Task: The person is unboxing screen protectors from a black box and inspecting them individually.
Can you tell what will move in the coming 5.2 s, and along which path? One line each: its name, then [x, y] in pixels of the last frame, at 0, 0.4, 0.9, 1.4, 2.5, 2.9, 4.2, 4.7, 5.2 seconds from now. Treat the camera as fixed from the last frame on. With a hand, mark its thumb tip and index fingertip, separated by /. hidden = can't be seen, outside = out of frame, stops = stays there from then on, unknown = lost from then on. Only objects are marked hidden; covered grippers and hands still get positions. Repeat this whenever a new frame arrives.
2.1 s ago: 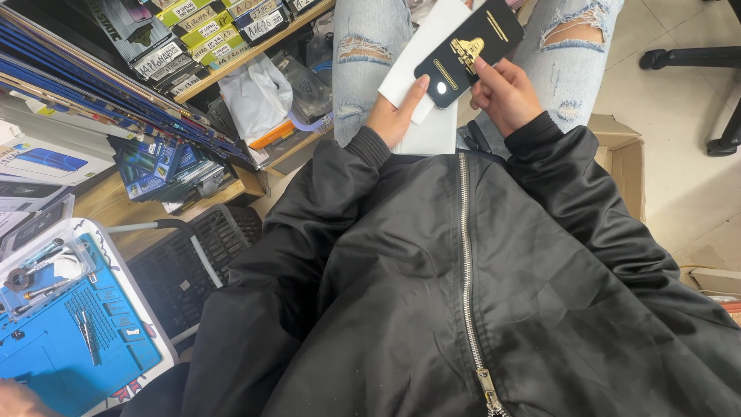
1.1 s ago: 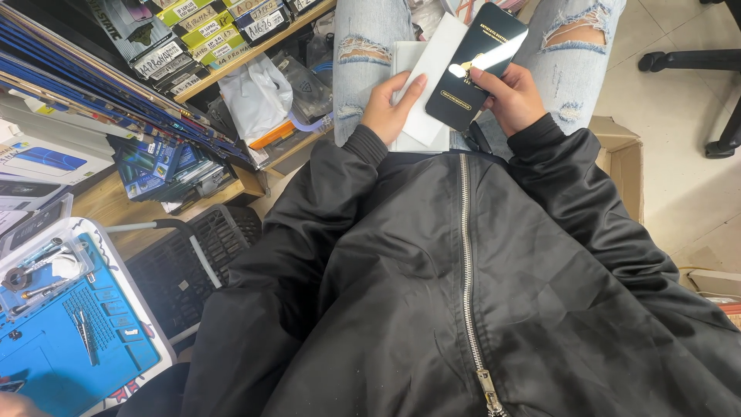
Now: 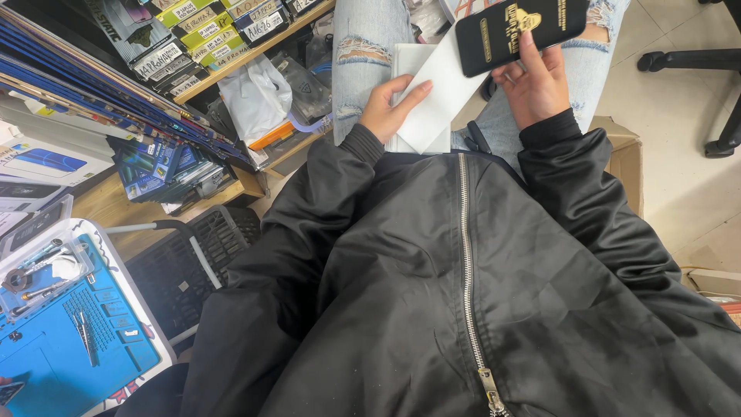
black screen protector with gold print: [521, 30] [509, 36] [512, 32] [526, 29] [545, 21] [540, 23] [490, 52] [479, 57] [471, 49]
right hand: [524, 37]/[521, 29] [514, 41]/[510, 32] [520, 39]/[517, 25] [534, 31]/[533, 30] [548, 28]/[545, 25] [546, 31]/[539, 29] [514, 44]/[497, 37] [504, 46]/[541, 1] [480, 66]/[496, 16]

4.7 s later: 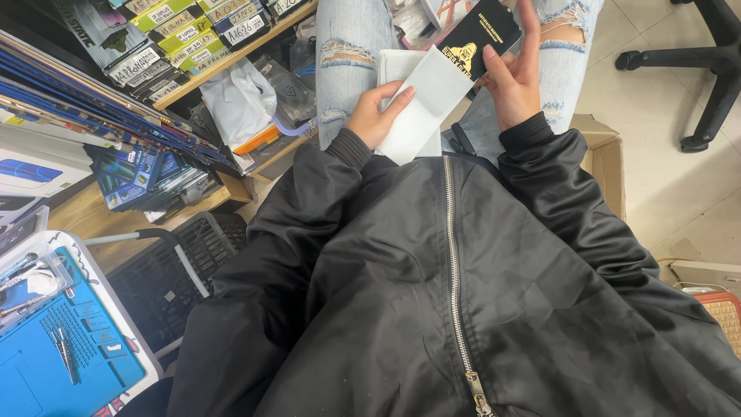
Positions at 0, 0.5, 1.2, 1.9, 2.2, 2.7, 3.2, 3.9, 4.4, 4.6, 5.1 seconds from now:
black screen protector with gold print: [462, 59] [453, 52] [463, 42] hidden hidden hidden hidden hidden hidden hidden hidden
white protective sleeve: [421, 107] [422, 107] [430, 92] [434, 90] [449, 75] [659, 34] [571, 213] [547, 207] [541, 200] [540, 185] hidden
white protective sleeve: [397, 66] [397, 66] [397, 66] [397, 66] [397, 66] [435, 97] [440, 102] [445, 97] [443, 97] [438, 97] [429, 95]
left hand: [412, 90]/[421, 90] [410, 89]/[420, 89] [412, 90]/[421, 89] [421, 91]/[419, 83] [425, 90]/[422, 83] [419, 84]/[432, 89] [423, 89]/[436, 95] [427, 84]/[437, 91] [426, 85]/[437, 90] [423, 85]/[435, 90] [415, 85]/[429, 89]
right hand: [486, 49]/[521, 4] [463, 69]/[477, 19] [453, 78]/[465, 32] [456, 79]/[457, 62] [450, 89]/[450, 80] [648, 41]/[646, 41] [564, 212]/[571, 215] [537, 213]/[547, 217] [537, 204]/[536, 203] [543, 190]/[540, 188] outside

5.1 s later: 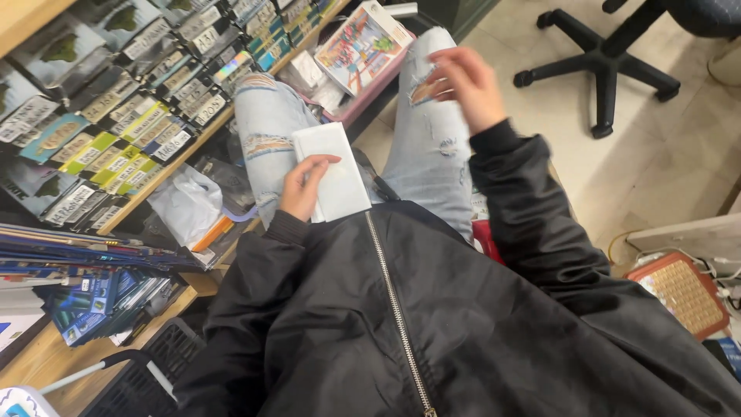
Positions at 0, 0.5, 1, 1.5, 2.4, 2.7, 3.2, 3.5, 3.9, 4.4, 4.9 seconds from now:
white protective sleeve: [332, 171] [322, 172] [326, 159] [331, 166] [333, 165] [336, 159] [328, 156] [323, 172] [318, 172] [309, 162] [301, 160]
black screen protector with gold print: hidden hidden hidden hidden [362, 103] [375, 97] [395, 73] [355, 116] [345, 129] [327, 124] [313, 121]
left hand: [324, 163]/[338, 163] [324, 166]/[326, 154] [328, 168]/[321, 152] [331, 173]/[326, 158] [331, 173]/[332, 165] [324, 168]/[334, 166] [318, 164]/[332, 161] [316, 165]/[333, 164] [322, 167]/[334, 166] [313, 162]/[324, 156] [301, 155]/[311, 150]
right hand: [442, 66]/[432, 64] [333, 135]/[329, 120] [342, 124]/[345, 112] [355, 117]/[356, 127] [369, 100]/[367, 105] [393, 77]/[387, 82] [420, 70]/[395, 74] [375, 91]/[370, 100] [363, 105]/[363, 116] [349, 116]/[345, 82] [326, 172]/[304, 152]

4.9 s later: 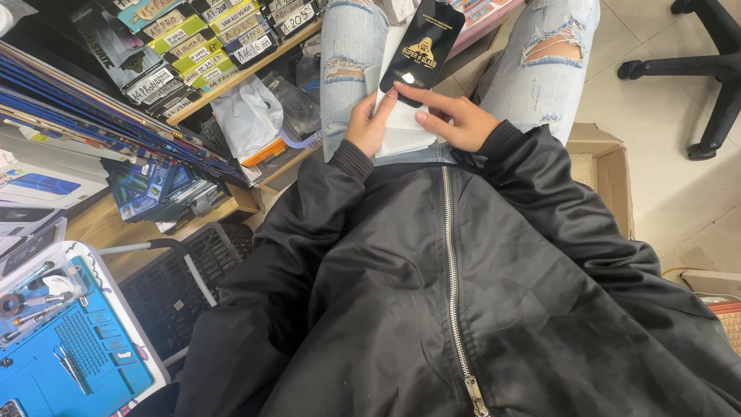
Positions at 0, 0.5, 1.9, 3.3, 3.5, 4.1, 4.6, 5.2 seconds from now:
white protective sleeve: [401, 93] [407, 90] [415, 98] [415, 100] [416, 100] [408, 92] [410, 93] [415, 100]
black screen protector with gold print: [421, 53] [432, 55] [443, 64] [444, 64] [447, 67] [434, 59] [438, 59] [443, 65]
left hand: [396, 90]/[403, 87] [400, 95]/[410, 90] [409, 101]/[419, 99] [409, 102]/[419, 102] [411, 104]/[421, 101] [403, 98]/[412, 97] [404, 98]/[414, 94] [408, 102]/[419, 98]
right hand: [421, 114]/[401, 86] [449, 72]/[428, 54] [453, 66]/[439, 40] [450, 71]/[429, 55] [467, 54]/[462, 21] [431, 97]/[415, 66] [444, 78]/[423, 69] [464, 56]/[478, 15]

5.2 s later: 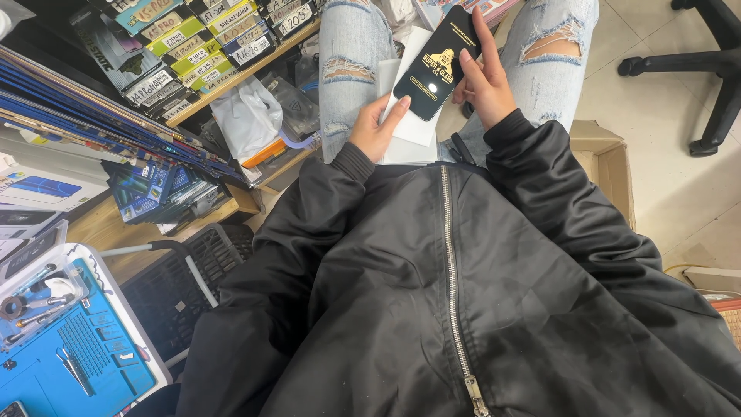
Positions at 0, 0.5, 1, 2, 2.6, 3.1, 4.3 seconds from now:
white protective sleeve: [412, 98] [402, 89] [401, 87] [403, 89] [393, 84] [400, 87] [405, 94]
black screen protector with gold print: [440, 64] [425, 53] [423, 52] [427, 53] [414, 47] [422, 51] [434, 62]
left hand: [406, 101]/[416, 97] [396, 93]/[405, 88] [398, 88]/[406, 85] [397, 94]/[406, 88] [393, 82]/[402, 89] [393, 91]/[403, 84] [402, 98]/[411, 98]
right hand: [461, 54]/[475, 13] [428, 98]/[411, 66] [427, 103]/[407, 88] [457, 59]/[461, 21] [422, 119]/[403, 95] [431, 95]/[411, 78] [422, 108]/[408, 69]

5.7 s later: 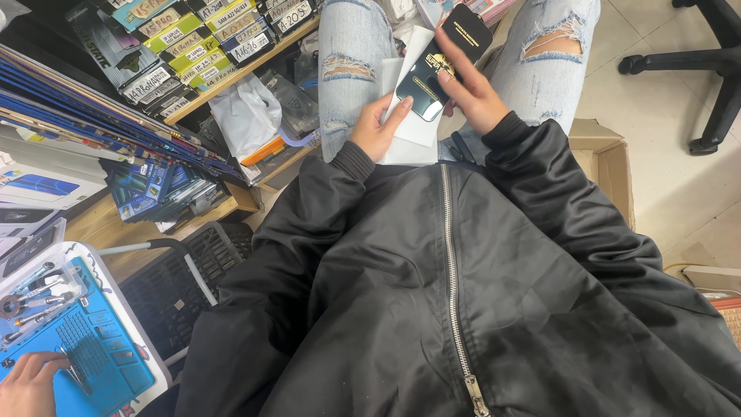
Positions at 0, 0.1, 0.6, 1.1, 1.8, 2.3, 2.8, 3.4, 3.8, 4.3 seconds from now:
white protective sleeve: [412, 98] [412, 98] [412, 96] [413, 97] [402, 86] [403, 85] [411, 94] [408, 90] [404, 86] [412, 90]
black screen protector with gold print: [443, 63] [442, 62] [442, 60] [442, 61] [425, 50] [427, 48] [438, 58] [436, 55] [429, 49] [441, 55]
left hand: [409, 101]/[420, 101] [408, 100]/[419, 101] [408, 100]/[417, 102] [407, 99]/[419, 97] [395, 90]/[404, 84] [395, 89]/[406, 88] [405, 96]/[415, 91] [402, 94]/[412, 93] [397, 90]/[407, 90] [406, 97]/[415, 89]
right hand: [440, 73]/[436, 31] [433, 85]/[424, 45] [429, 94]/[407, 78] [468, 46]/[485, 5] [424, 109]/[404, 77] [438, 85]/[417, 60] [464, 47]/[481, 6] [430, 94]/[416, 55] [439, 85]/[426, 54] [448, 65]/[456, 81]

